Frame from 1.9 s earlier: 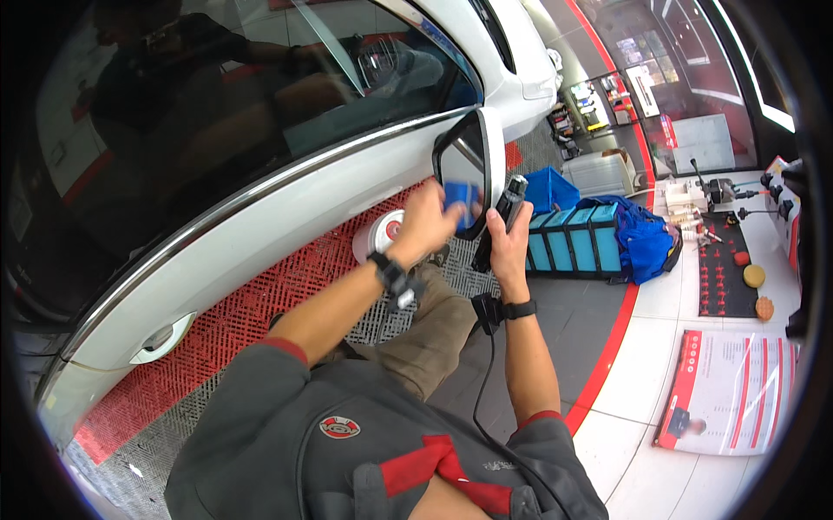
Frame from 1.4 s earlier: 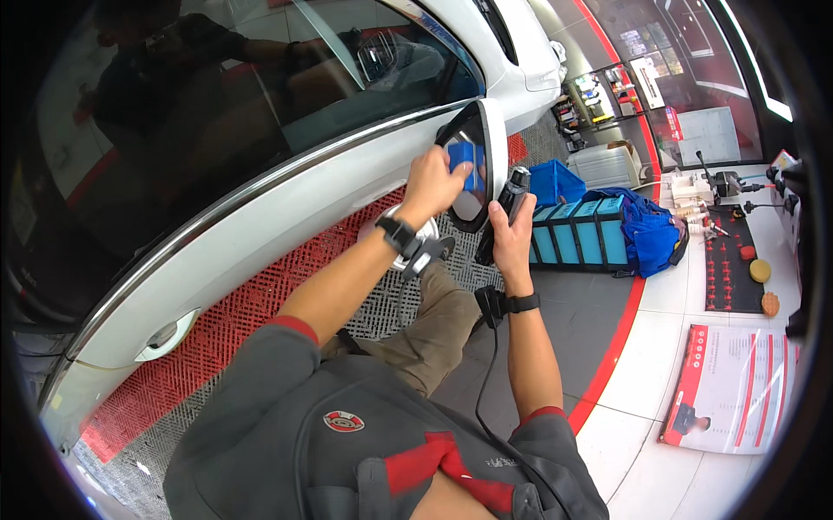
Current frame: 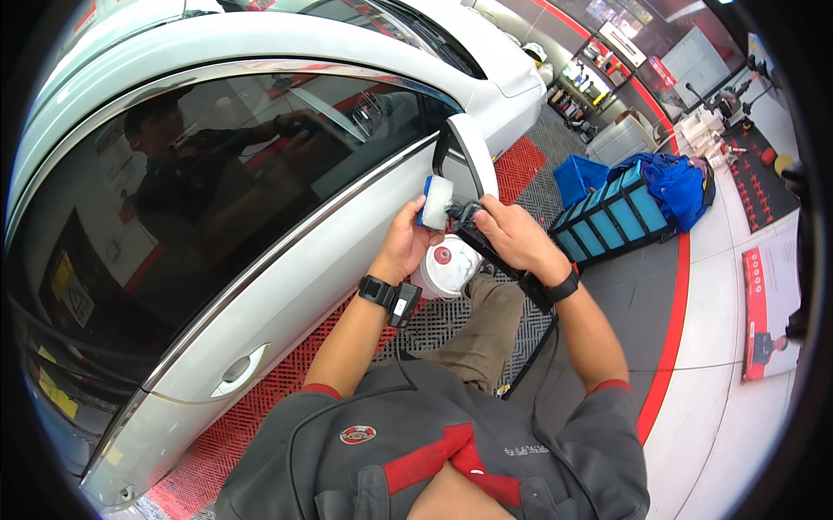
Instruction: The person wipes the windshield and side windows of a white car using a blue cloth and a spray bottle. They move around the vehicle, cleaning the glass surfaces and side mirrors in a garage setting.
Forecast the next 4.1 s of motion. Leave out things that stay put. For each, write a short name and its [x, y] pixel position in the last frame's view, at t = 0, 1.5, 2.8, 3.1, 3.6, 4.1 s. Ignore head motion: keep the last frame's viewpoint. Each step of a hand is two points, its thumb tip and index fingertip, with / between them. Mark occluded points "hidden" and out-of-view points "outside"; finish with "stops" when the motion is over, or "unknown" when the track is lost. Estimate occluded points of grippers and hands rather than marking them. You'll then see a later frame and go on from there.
blue applicator sponge block: [436, 203] [428, 225] [438, 233] [439, 219] [467, 189] [453, 168]
black bottle of glass cleaner: [484, 238] [468, 221] [476, 222] [490, 218] [598, 316] [591, 369]
left hand: [421, 197]/[441, 198] [416, 218]/[435, 222] [427, 226]/[444, 229] [432, 217]/[444, 214] [466, 189]/[456, 180] [460, 184]/[449, 173]
right hand: [474, 217]/[487, 213] [451, 219]/[484, 205] [463, 221]/[492, 210] [481, 206]/[501, 203] [608, 286]/[607, 302] [601, 340]/[598, 360]

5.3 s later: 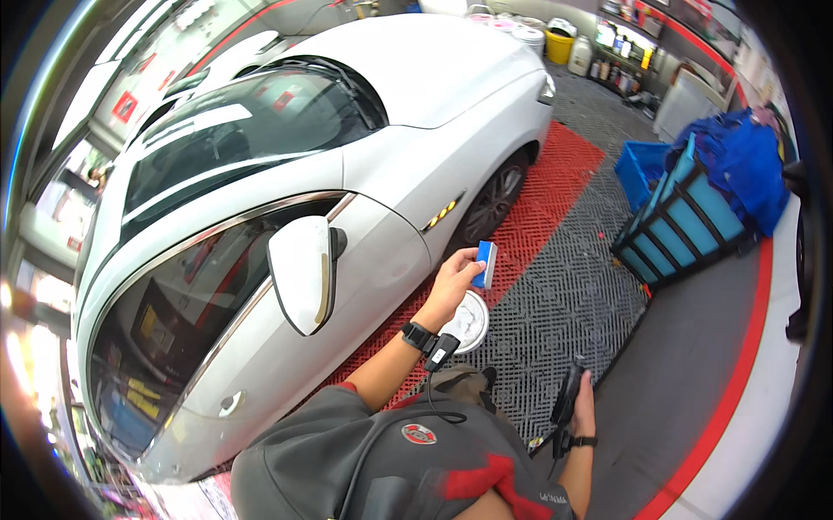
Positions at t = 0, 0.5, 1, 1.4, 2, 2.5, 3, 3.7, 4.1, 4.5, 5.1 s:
blue applicator sponge block: [485, 264] [571, 181] [608, 87] [594, 51] [557, 8] outside outside outside outside [319, 7] [264, 47]
black bottle of glass cleaner: [568, 393] [670, 220] [629, 94] [609, 51] outside outside outside outside outside outside [259, 38]
left hand: [482, 261]/[486, 254] [567, 178]/[566, 165] [605, 85]/[605, 81] [592, 50]/[594, 50] [554, 7]/[556, 7] outside outside outside outside [318, 7]/[317, 9] [263, 47]/[262, 49]
right hand: [587, 371]/[570, 372] [681, 210]/[680, 199] [640, 93]/[629, 83] [616, 59]/[609, 41] outside outside outside outside outside outside/[317, 0] [262, 38]/[259, 39]

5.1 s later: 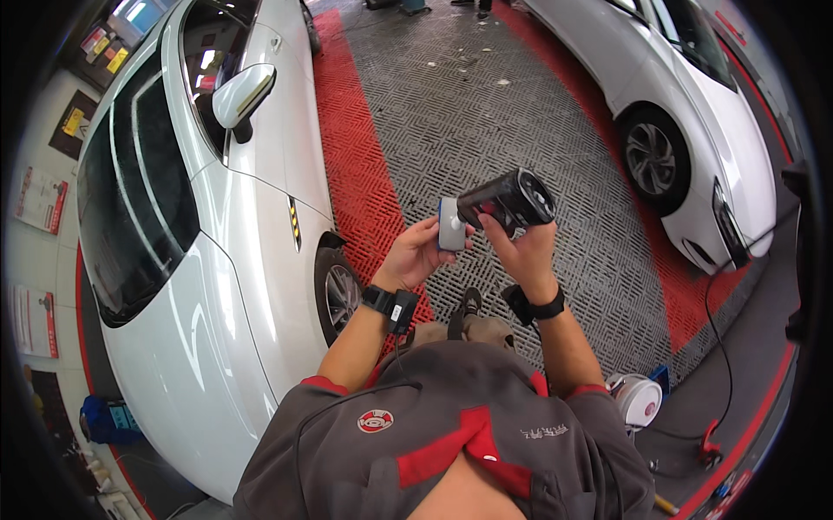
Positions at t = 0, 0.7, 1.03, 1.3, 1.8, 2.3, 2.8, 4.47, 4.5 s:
blue applicator sponge block: [450, 224] [335, 53] [301, 53] [284, 70] [276, 91] [286, 107] [285, 97] [258, 106] [258, 104]
black bottle of glass cleaner: [506, 203] [389, 35] [332, 44] [313, 56] [303, 70] [312, 85] [310, 73] [361, 114] [360, 115]
left hand: [427, 220]/[454, 211] [326, 56]/[337, 48] [296, 57]/[300, 50] [280, 75]/[281, 70] [276, 95]/[272, 91] [288, 109]/[281, 110] [288, 98]/[282, 97] [368, 129]/[365, 118] [368, 129]/[365, 118]
right hand: [478, 219]/[489, 202] [387, 33]/[385, 32] [329, 39]/[324, 37] [309, 51]/[302, 58] [298, 66]/[291, 70] [277, 90]/[284, 95] [273, 101]/[282, 98] [263, 102]/[256, 107] [264, 101]/[256, 105]

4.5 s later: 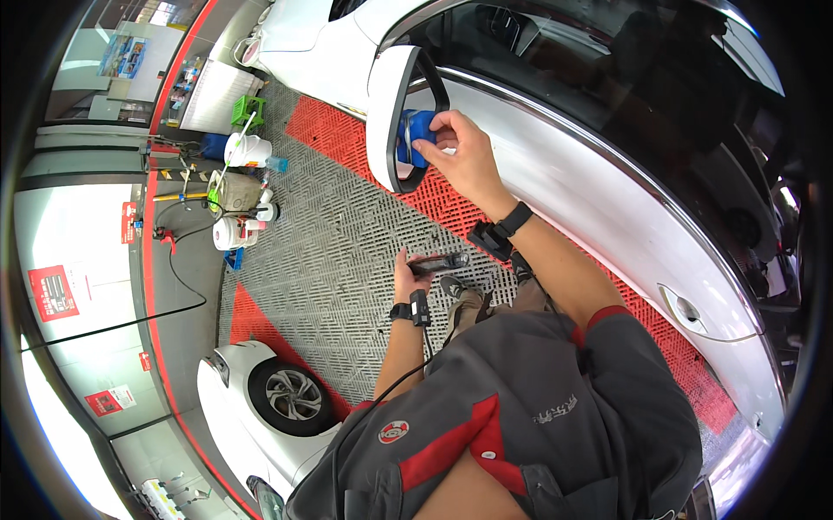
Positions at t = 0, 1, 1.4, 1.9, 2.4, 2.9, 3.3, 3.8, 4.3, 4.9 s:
blue applicator sponge block: [419, 136] [434, 109] [432, 83] [428, 82] [439, 99] [405, 136] [408, 144] [408, 153] [408, 163] [423, 114]
black bottle of glass cleaner: [436, 264] [413, 271] [414, 276] [420, 295] [425, 302] [431, 294] [439, 295] [440, 292] [434, 294] [434, 297]
left hand: [400, 249]/[413, 260] [387, 261]/[395, 268] [386, 262]/[393, 271] [397, 275]/[404, 285] [400, 278]/[406, 289] [410, 265]/[419, 275] stops
right hand: [420, 149]/[435, 134] [426, 140]/[439, 123] [429, 108]/[445, 92] [430, 104]/[441, 88] [433, 107]/[442, 91] [418, 157]/[418, 138] [411, 154]/[418, 139] [400, 153]/[419, 138] [402, 154]/[423, 153] [426, 104]/[446, 107]

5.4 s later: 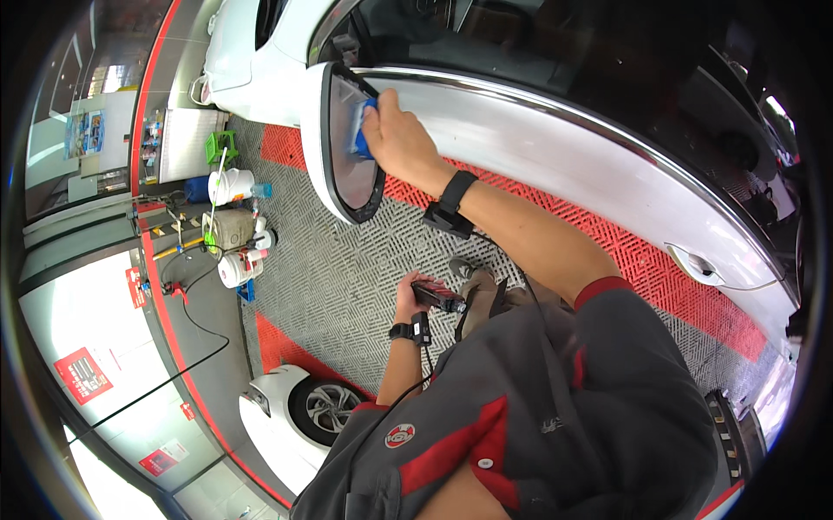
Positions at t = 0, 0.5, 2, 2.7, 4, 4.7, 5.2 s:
blue applicator sponge block: [364, 129] [343, 105] [367, 170] [352, 105] [380, 152] [368, 150] [387, 137]
black bottle of glass cleaner: [437, 296] [430, 296] [422, 294] [419, 293] stops
left hand: [413, 268]/[424, 277] [403, 266]/[413, 274] [395, 268]/[407, 275] [392, 269]/[403, 277] [395, 261]/[405, 269] stops
right hand: [358, 104]/[378, 102] [353, 101]/[370, 96] [361, 163]/[381, 157] [342, 96]/[361, 84] [377, 132]/[395, 126] [366, 136]/[384, 131] [380, 141]/[402, 127]

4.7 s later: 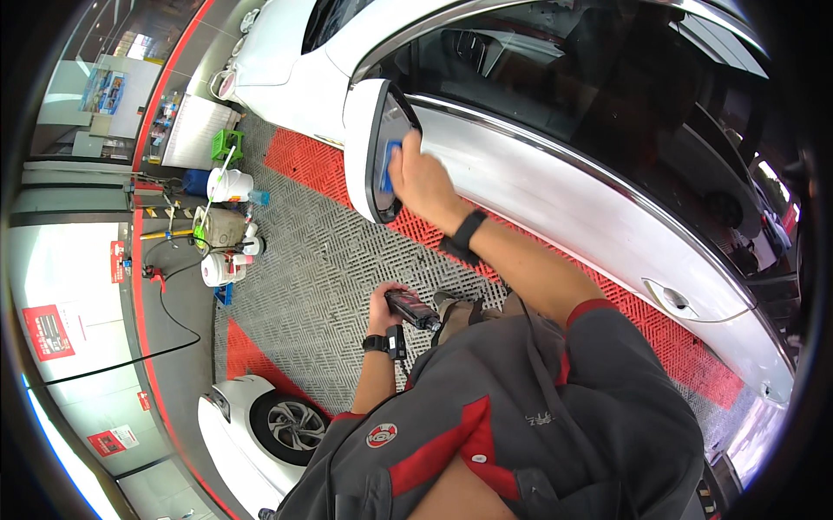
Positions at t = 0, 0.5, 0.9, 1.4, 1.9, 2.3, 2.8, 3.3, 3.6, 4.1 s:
blue applicator sponge block: [391, 165] [409, 158] [509, 89] [559, 117] [555, 138] [550, 93] [518, 77] [507, 56] [494, 103] [492, 63]
black bottle of glass cleaner: [411, 309] [406, 308] [406, 288] [399, 267] [396, 244] [417, 234] [464, 259] [535, 240] [551, 275] [548, 280]
left hand: [392, 282]/[397, 286] [388, 282]/[396, 286] [393, 261]/[398, 267] [387, 244]/[390, 249] [384, 218]/[386, 225] [406, 213]/[406, 221] [448, 214]/[451, 229] [505, 221]/[531, 242] [527, 249]/[549, 278] [525, 258]/[547, 288]
right hand: [392, 152]/[407, 151] [402, 159]/[422, 152] [506, 110]/[519, 76] [572, 134]/[556, 117] [564, 155]/[555, 142] [559, 122]/[550, 102] [537, 103]/[525, 83] [530, 73]/[508, 58] [515, 119]/[498, 110] [515, 91]/[500, 81]

